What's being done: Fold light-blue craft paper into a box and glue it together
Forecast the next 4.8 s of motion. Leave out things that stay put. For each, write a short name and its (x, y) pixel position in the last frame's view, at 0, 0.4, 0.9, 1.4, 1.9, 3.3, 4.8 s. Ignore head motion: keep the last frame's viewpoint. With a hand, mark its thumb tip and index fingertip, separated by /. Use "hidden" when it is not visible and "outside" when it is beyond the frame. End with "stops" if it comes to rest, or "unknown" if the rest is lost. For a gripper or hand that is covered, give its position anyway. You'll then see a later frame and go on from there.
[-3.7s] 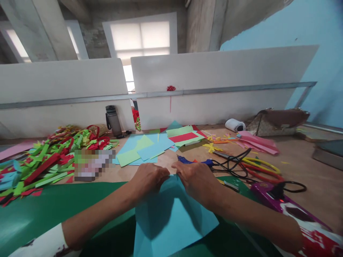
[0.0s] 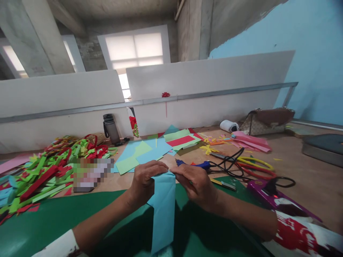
light-blue creased craft paper: (163, 208) (164, 204) (166, 192) (172, 188) (177, 182) (177, 189) (165, 223)
left hand: (168, 175)/(169, 175) (166, 174)/(170, 173) (160, 171)/(171, 167) (165, 170)/(172, 168) (165, 175)/(176, 165) (166, 172)/(173, 175) (159, 173)/(160, 176)
right hand: (177, 177)/(170, 176) (173, 175)/(179, 186) (176, 172)/(180, 180) (177, 168)/(176, 168) (172, 181)/(173, 170) (181, 170)/(173, 171) (175, 184)/(180, 190)

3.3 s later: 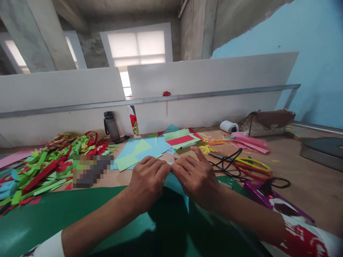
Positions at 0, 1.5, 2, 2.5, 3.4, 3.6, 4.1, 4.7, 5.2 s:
light-blue creased craft paper: (175, 186) (162, 218) (161, 212) (164, 210) (167, 215) (167, 216) (162, 216) (165, 223) (161, 226)
left hand: (165, 169)/(171, 172) (157, 171)/(158, 174) unknown
right hand: (179, 168)/(172, 168) (173, 181)/(177, 187) (171, 179)/(178, 187) (172, 175)/(173, 183) (169, 179)/(175, 185) (169, 179)/(175, 185) (165, 180)/(175, 184) (161, 183)/(171, 187) (159, 188)/(168, 194)

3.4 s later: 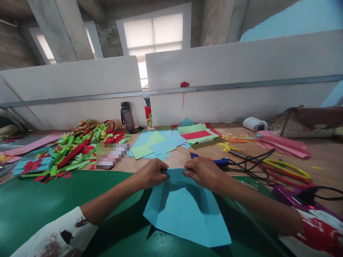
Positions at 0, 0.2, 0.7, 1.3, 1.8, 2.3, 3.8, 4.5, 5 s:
light-blue creased craft paper: (185, 207) (185, 208) (181, 207) (184, 214) (179, 217) (181, 216) (184, 215) (188, 215) (190, 216)
left hand: (164, 179)/(164, 182) (161, 180)/(164, 182) (159, 175)/(160, 180) (162, 178)/(162, 184) (164, 180)/(167, 184) (165, 179)/(169, 185) (167, 177)/(171, 182) stops
right hand: (187, 172)/(193, 180) (187, 173)/(194, 180) (184, 174)/(195, 179) (180, 176)/(191, 182) (177, 180)/(187, 188) (175, 177)/(191, 183) (179, 180)/(167, 173) (182, 182)/(169, 177) (182, 181)/(169, 175)

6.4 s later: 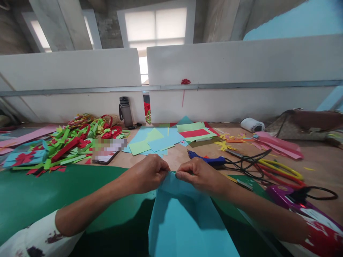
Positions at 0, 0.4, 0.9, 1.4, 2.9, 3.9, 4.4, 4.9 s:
light-blue creased craft paper: (186, 218) (186, 218) (187, 218) (181, 217) (178, 210) (176, 213) (176, 213) (179, 214)
left hand: (162, 175)/(165, 185) (162, 175)/(166, 184) (168, 176)/(167, 182) (166, 173)/(164, 179) (163, 166)/(161, 173) (163, 169)/(162, 176) (163, 169)/(161, 176) (165, 171)/(164, 178)
right hand: (177, 176)/(192, 180) (177, 176)/(186, 184) (177, 179)/(181, 185) (179, 179)/(186, 185) (178, 170)/(196, 172) (178, 176)/(184, 183) (178, 174)/(183, 182) (176, 173)/(177, 178)

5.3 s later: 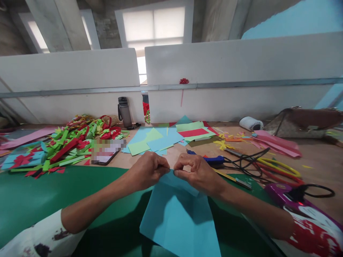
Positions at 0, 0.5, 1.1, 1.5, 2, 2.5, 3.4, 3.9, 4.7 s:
light-blue creased craft paper: (180, 213) (176, 208) (194, 210) (191, 208) (185, 198) (183, 194) (183, 207) (178, 209) (184, 213)
left hand: (166, 171)/(167, 178) (162, 166)/(161, 174) (168, 156)/(169, 165) (168, 167)/(172, 169) (169, 163)/(170, 161) (169, 164)/(170, 163) (158, 170)/(152, 176) (154, 175)/(149, 179) (169, 172)/(170, 175)
right hand: (177, 172)/(177, 178) (180, 170)/(180, 175) (179, 166)/(187, 174) (180, 164)/(183, 172) (186, 162)/(183, 166) (184, 158)/(181, 161) (176, 174)/(175, 165) (192, 190)/(168, 163) (181, 171)/(177, 173)

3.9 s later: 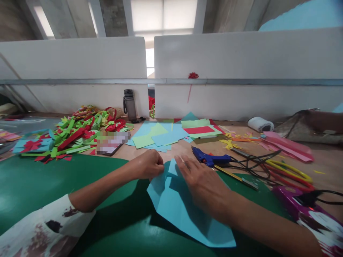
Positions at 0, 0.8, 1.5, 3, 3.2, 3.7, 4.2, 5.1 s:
light-blue creased craft paper: (183, 203) (189, 208) (182, 213) (194, 211) (195, 210) (196, 209) (195, 211) (193, 213)
left hand: (159, 169)/(155, 173) (176, 166)/(176, 170) (182, 174)/(179, 177) (176, 186)/(174, 190) (173, 190)/(173, 192) (169, 194)/(175, 195) (175, 186)/(175, 190) (184, 181)/(183, 183)
right hand: (197, 186)/(174, 158) (187, 167)/(183, 168) (190, 168)/(181, 164) (192, 169)/(185, 171) (192, 168)/(187, 170) (191, 167)/(185, 169) (192, 169)/(185, 170) (194, 177)/(179, 167)

